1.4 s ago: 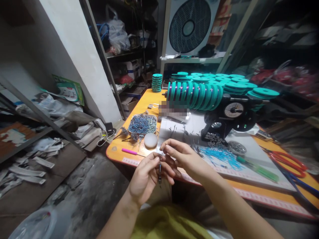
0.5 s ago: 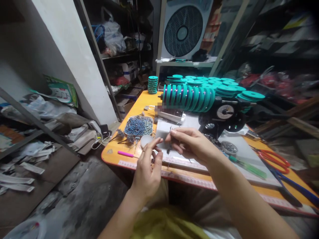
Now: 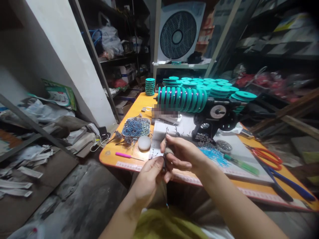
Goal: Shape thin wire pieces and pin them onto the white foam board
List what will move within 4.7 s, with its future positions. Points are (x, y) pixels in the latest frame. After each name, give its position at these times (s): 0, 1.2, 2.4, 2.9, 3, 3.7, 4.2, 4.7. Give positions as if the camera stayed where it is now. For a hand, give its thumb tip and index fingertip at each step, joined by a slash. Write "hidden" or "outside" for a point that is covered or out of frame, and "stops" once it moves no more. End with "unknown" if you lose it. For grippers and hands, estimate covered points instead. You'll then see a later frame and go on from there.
thin line rig with dark sinker: (164, 166) (158, 199) (165, 149) (163, 153) (163, 153) (163, 170) (161, 180) (157, 184)
left hand: (164, 156)/(172, 165) (158, 187)/(164, 207) (168, 145)/(170, 156) (162, 143)/(168, 152) (163, 143)/(168, 153) (166, 158)/(173, 172) (162, 166)/(173, 174) (157, 183)/(166, 196)
right hand: (166, 136)/(161, 151) (166, 139)/(166, 152) (169, 128)/(157, 137) (169, 120)/(172, 136) (168, 121)/(172, 136) (169, 120)/(177, 134) (167, 122)/(171, 136) (159, 170)/(154, 174)

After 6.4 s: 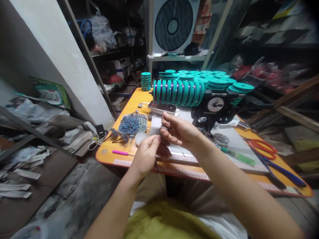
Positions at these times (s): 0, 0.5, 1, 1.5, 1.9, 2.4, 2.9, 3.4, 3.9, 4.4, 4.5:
thin line rig with dark sinker: (159, 143) (159, 165) (158, 169) (158, 170) (159, 171) (164, 153) (161, 151) (162, 163) (157, 170) (159, 167) (158, 168)
left hand: (164, 134)/(170, 145) (161, 153)/(171, 160) (161, 157)/(171, 166) (159, 158)/(165, 171) (159, 160)/(168, 169) (165, 131)/(174, 135) (165, 132)/(168, 141) (165, 149)/(172, 161) (159, 154)/(162, 156) (163, 153)/(161, 157) (162, 153)/(161, 158)
right hand: (163, 113)/(168, 126) (164, 112)/(170, 125) (161, 126)/(155, 133) (157, 155)/(159, 160) (160, 154)/(162, 160) (168, 150)/(166, 154) (164, 109)/(168, 122) (165, 109)/(170, 122) (159, 149)/(157, 152) (161, 146)/(160, 150) (165, 140)/(161, 142)

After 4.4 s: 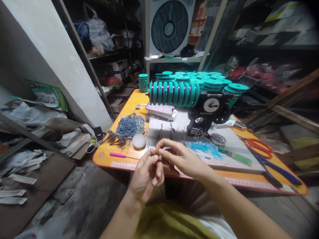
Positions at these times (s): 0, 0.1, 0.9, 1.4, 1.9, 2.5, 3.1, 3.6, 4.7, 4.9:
thin line rig with dark sinker: (156, 169) (155, 170) (149, 169) (146, 169) stops
thin line rig with dark sinker: hidden hidden (162, 134) (169, 144) (173, 135) (159, 163) (160, 183) (160, 185) (161, 158) (160, 161)
left hand: (160, 155)/(158, 158) (159, 155)/(159, 160) (155, 147)/(154, 130) (168, 118)/(166, 126) (158, 132)/(166, 132) (160, 155)/(168, 166) (158, 172)/(168, 190) (158, 175)/(168, 191) (163, 144)/(166, 157) (162, 147)/(166, 158)
right hand: (158, 148)/(157, 151) (161, 141)/(158, 143) (164, 115)/(160, 122) (169, 130)/(163, 138) (176, 133)/(172, 133) (163, 132)/(153, 142) (164, 132)/(167, 146) (165, 132)/(166, 146) (166, 117)/(172, 133) (163, 118)/(170, 133)

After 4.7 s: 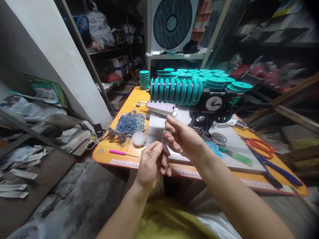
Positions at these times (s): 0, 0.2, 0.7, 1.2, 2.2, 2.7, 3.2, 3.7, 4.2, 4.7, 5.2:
thin line rig with dark sinker: (161, 157) (160, 160) (158, 175) (155, 178) (157, 179) (159, 177) (157, 180) (157, 181) (157, 183) stops
left hand: (164, 142)/(166, 155) (163, 145)/(166, 157) (159, 159)/(170, 165) (156, 185)/(166, 195) (157, 192)/(167, 204) (156, 190)/(165, 206) (156, 190)/(166, 204) (158, 188)/(167, 202) (159, 190)/(169, 205) stops
right hand: (167, 115)/(173, 131) (164, 116)/(171, 132) (167, 119)/(163, 131) (154, 174)/(155, 175) (157, 168)/(156, 173) (159, 166)/(158, 171) (157, 171)/(154, 169) (160, 173)/(154, 167) (156, 170)/(154, 175) (158, 174)/(153, 180) (159, 172)/(158, 175)

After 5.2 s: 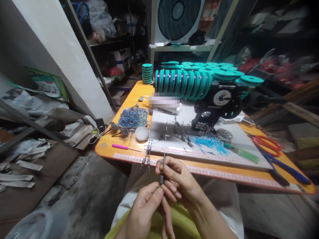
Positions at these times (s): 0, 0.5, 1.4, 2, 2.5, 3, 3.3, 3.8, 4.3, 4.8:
thin line rig with dark sinker: (161, 179) (160, 177) (165, 144) (164, 156) (164, 155) (165, 149) (169, 138) (168, 144) (164, 152) (162, 152)
left hand: (162, 187)/(173, 199) (161, 186)/(173, 197) (168, 129)/(173, 138) (164, 139)/(172, 149) (165, 143)/(170, 153) (167, 139)/(169, 132) (174, 122)/(179, 130) (169, 124)/(172, 135) (169, 136)/(172, 147) (164, 139)/(168, 144)
right hand: (163, 167)/(162, 170) (164, 163)/(158, 166) (178, 113)/(166, 115) (170, 105)/(175, 122) (171, 104)/(176, 122) (166, 109)/(157, 119) (166, 111)/(162, 121) (169, 99)/(177, 115) (169, 102)/(175, 115) (161, 136)/(161, 140)

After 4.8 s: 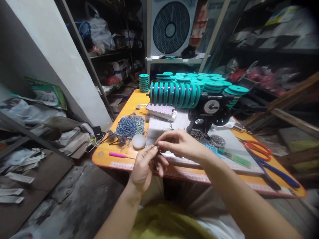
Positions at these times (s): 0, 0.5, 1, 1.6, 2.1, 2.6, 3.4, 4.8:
thin line rig with dark sinker: (158, 160) (159, 159) (156, 160) (153, 153) (153, 158) (153, 164) stops
thin line rig with dark sinker: hidden hidden hidden hidden (172, 150) (168, 174) (166, 195) (166, 162)
left hand: (159, 147)/(163, 152) (162, 147)/(168, 153) (163, 152)/(166, 159) (154, 154)/(161, 156) (170, 157)/(171, 146) (165, 162)/(174, 181) (163, 177)/(173, 200) (167, 148)/(173, 162)
right hand: (157, 145)/(156, 148) (161, 140)/(160, 145) (158, 151)/(160, 152) (164, 128)/(163, 129) (170, 131)/(167, 144) (170, 134)/(173, 150) (170, 134)/(174, 149) (170, 121)/(180, 137)

